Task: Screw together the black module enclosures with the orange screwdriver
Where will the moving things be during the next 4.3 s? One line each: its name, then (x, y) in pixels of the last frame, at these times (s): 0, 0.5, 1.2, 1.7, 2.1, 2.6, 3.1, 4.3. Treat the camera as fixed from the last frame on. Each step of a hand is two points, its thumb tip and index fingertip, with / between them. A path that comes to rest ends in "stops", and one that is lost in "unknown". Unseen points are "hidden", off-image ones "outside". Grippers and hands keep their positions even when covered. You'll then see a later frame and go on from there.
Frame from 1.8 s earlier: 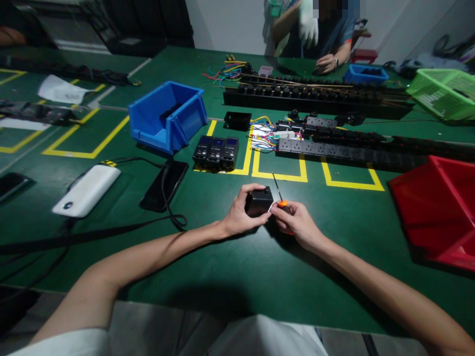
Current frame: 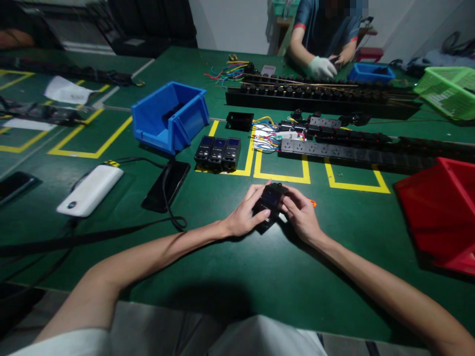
black module enclosure: (270, 206) (279, 212) (273, 215) (272, 216) (269, 216) (271, 213) (283, 206) (294, 209)
flat black cover plate: hidden hidden hidden hidden hidden hidden (259, 200) (262, 162)
green circuit board with display: hidden hidden hidden hidden hidden (259, 213) (269, 207) (280, 209)
left hand: (272, 214)/(274, 185) (271, 208)/(278, 187) (272, 216)/(271, 198) (273, 215)/(272, 198) (272, 211)/(272, 199) (274, 206)/(270, 193) (271, 208)/(270, 189) (268, 163)/(269, 149)
right hand: (282, 199)/(280, 187) (284, 203)/(277, 191) (279, 204)/(269, 192) (278, 202)/(271, 195) (277, 205)/(271, 198) (279, 205)/(274, 192) (274, 212)/(283, 195) (278, 211)/(291, 195)

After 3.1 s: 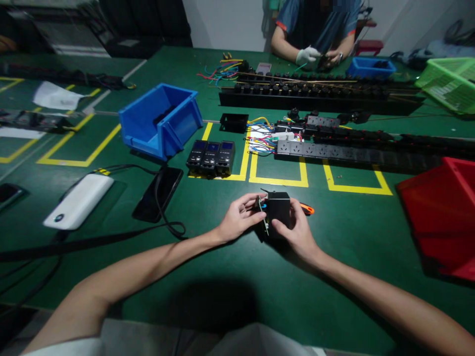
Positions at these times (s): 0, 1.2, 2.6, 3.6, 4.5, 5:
black module enclosure: (278, 215) (291, 218) (315, 167) (309, 170) stops
flat black cover plate: (254, 208) (258, 165) (257, 174) stops
green circuit board with display: (264, 215) (276, 217) (257, 202) (262, 212) stops
left hand: (266, 216)/(266, 196) (263, 167)/(265, 151) (255, 190)/(265, 182) (267, 211)/(270, 185) stops
right hand: (270, 220)/(279, 202) (274, 219)/(287, 202) (307, 173)/(313, 155) (300, 160)/(306, 147) (258, 237)/(270, 188) (260, 238)/(272, 192)

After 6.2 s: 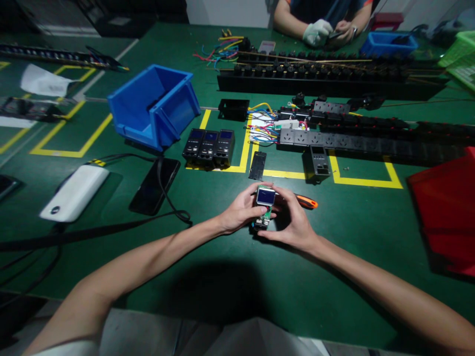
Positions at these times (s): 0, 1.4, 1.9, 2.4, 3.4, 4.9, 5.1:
orange screwdriver: (301, 200) (301, 200) (301, 200) (301, 200) (301, 200) (391, 194) (389, 195)
green circuit board with display: (263, 208) (262, 213) (264, 207) (266, 205) (272, 216) stops
left hand: (270, 210)/(273, 185) (266, 197)/(271, 191) (263, 200)/(270, 185) (267, 204)/(273, 182) (265, 247)/(279, 195) (269, 245)/(276, 193) (269, 245)/(276, 193)
right hand: (259, 234)/(272, 187) (260, 241)/(268, 189) (262, 233)/(271, 185) (265, 229)/(273, 181) (267, 243)/(279, 200) (376, 195)/(388, 190) (376, 193)/(391, 187)

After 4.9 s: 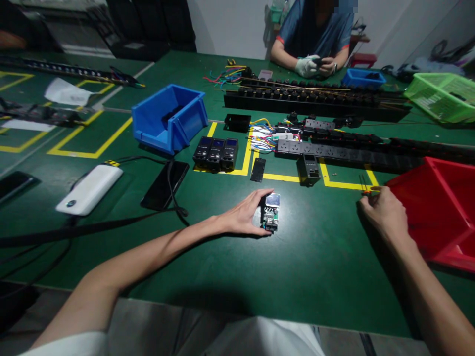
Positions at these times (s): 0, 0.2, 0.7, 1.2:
right hand: (360, 197)/(370, 193) (359, 195)/(371, 189) (298, 198)/(300, 198) (293, 191)/(288, 195)

